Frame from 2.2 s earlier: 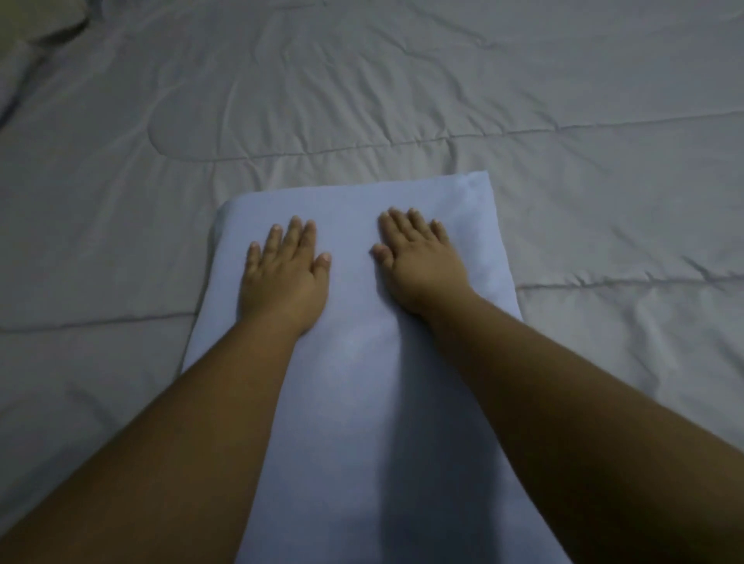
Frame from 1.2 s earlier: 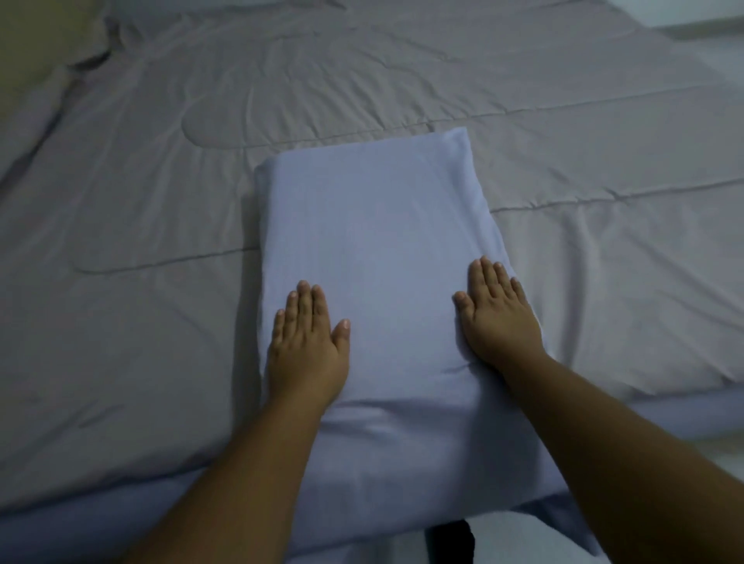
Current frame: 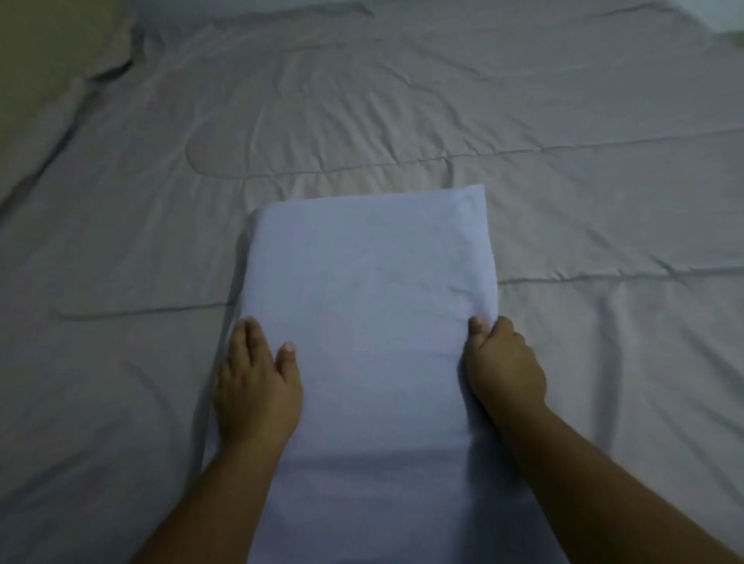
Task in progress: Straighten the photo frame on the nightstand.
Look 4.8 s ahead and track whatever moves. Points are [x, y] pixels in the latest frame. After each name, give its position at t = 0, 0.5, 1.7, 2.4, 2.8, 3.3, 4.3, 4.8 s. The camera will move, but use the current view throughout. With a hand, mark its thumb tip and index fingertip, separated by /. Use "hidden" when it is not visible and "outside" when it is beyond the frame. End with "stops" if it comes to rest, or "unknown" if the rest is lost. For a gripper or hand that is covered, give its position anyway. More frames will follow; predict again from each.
lavender pillow: [372, 366] [379, 334] outside outside outside outside hidden hidden
left hand: [280, 346]/[244, 329] [235, 286]/[235, 313] outside outside outside outside outside outside
right hand: [481, 320]/[497, 329] [446, 268]/[459, 289] outside/[25, 271] outside outside outside outside outside

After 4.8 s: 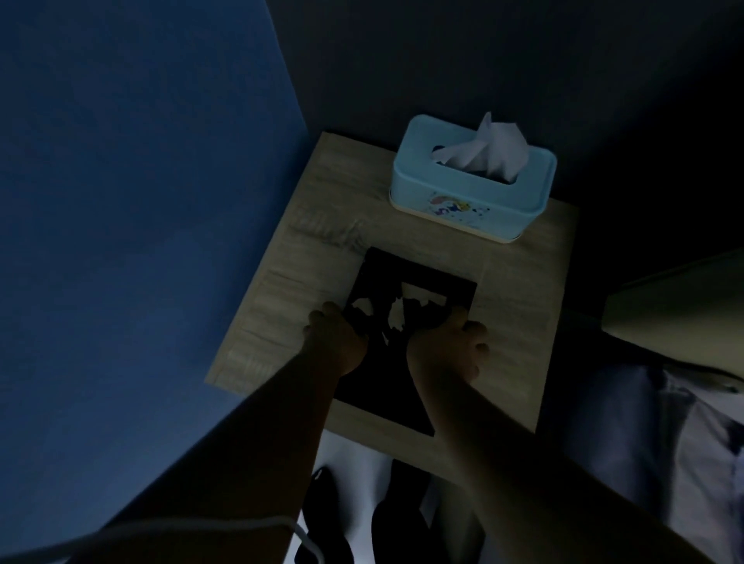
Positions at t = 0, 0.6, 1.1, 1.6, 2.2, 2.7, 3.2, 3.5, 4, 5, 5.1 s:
black-backed photo frame: [395, 340] [381, 317] [378, 293] [376, 282] [365, 297] [364, 300] [366, 295] [372, 261] [386, 257] [379, 289] [376, 292]
left hand: [369, 334]/[329, 309] [326, 282]/[318, 279] [322, 247]/[336, 261] [311, 262]/[325, 230] [312, 275]/[325, 242] [299, 283]/[313, 247] [300, 264]/[318, 238] [274, 192]/[321, 202] [280, 180]/[325, 197] [292, 201]/[342, 211] [289, 202]/[341, 213]
right hand: [426, 327]/[461, 311] [457, 320]/[446, 287] [441, 312]/[444, 286] [437, 318]/[426, 288] [390, 257]/[392, 261] [393, 249]/[395, 232] [430, 317]/[421, 286] [442, 301]/[435, 283] [444, 299]/[442, 287] [427, 324]/[417, 310] [420, 327]/[413, 315]

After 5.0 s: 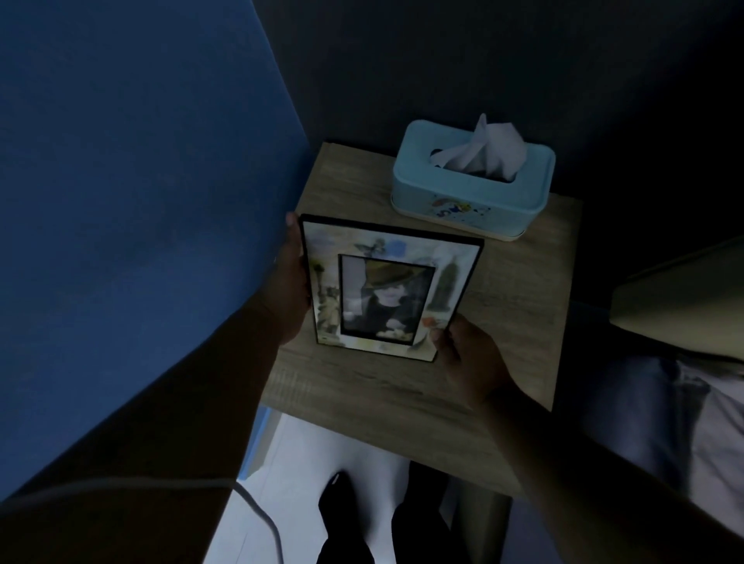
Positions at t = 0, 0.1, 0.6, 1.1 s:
black-backed photo frame: [385, 294] [382, 297] [387, 300] [402, 300]
left hand: [295, 214]/[344, 220] [293, 215]/[344, 222] [319, 221]/[350, 228] [333, 221]/[366, 229]
right hand: [434, 326]/[424, 312] [427, 330]/[420, 318] [433, 342]/[433, 333] [443, 350]/[441, 339]

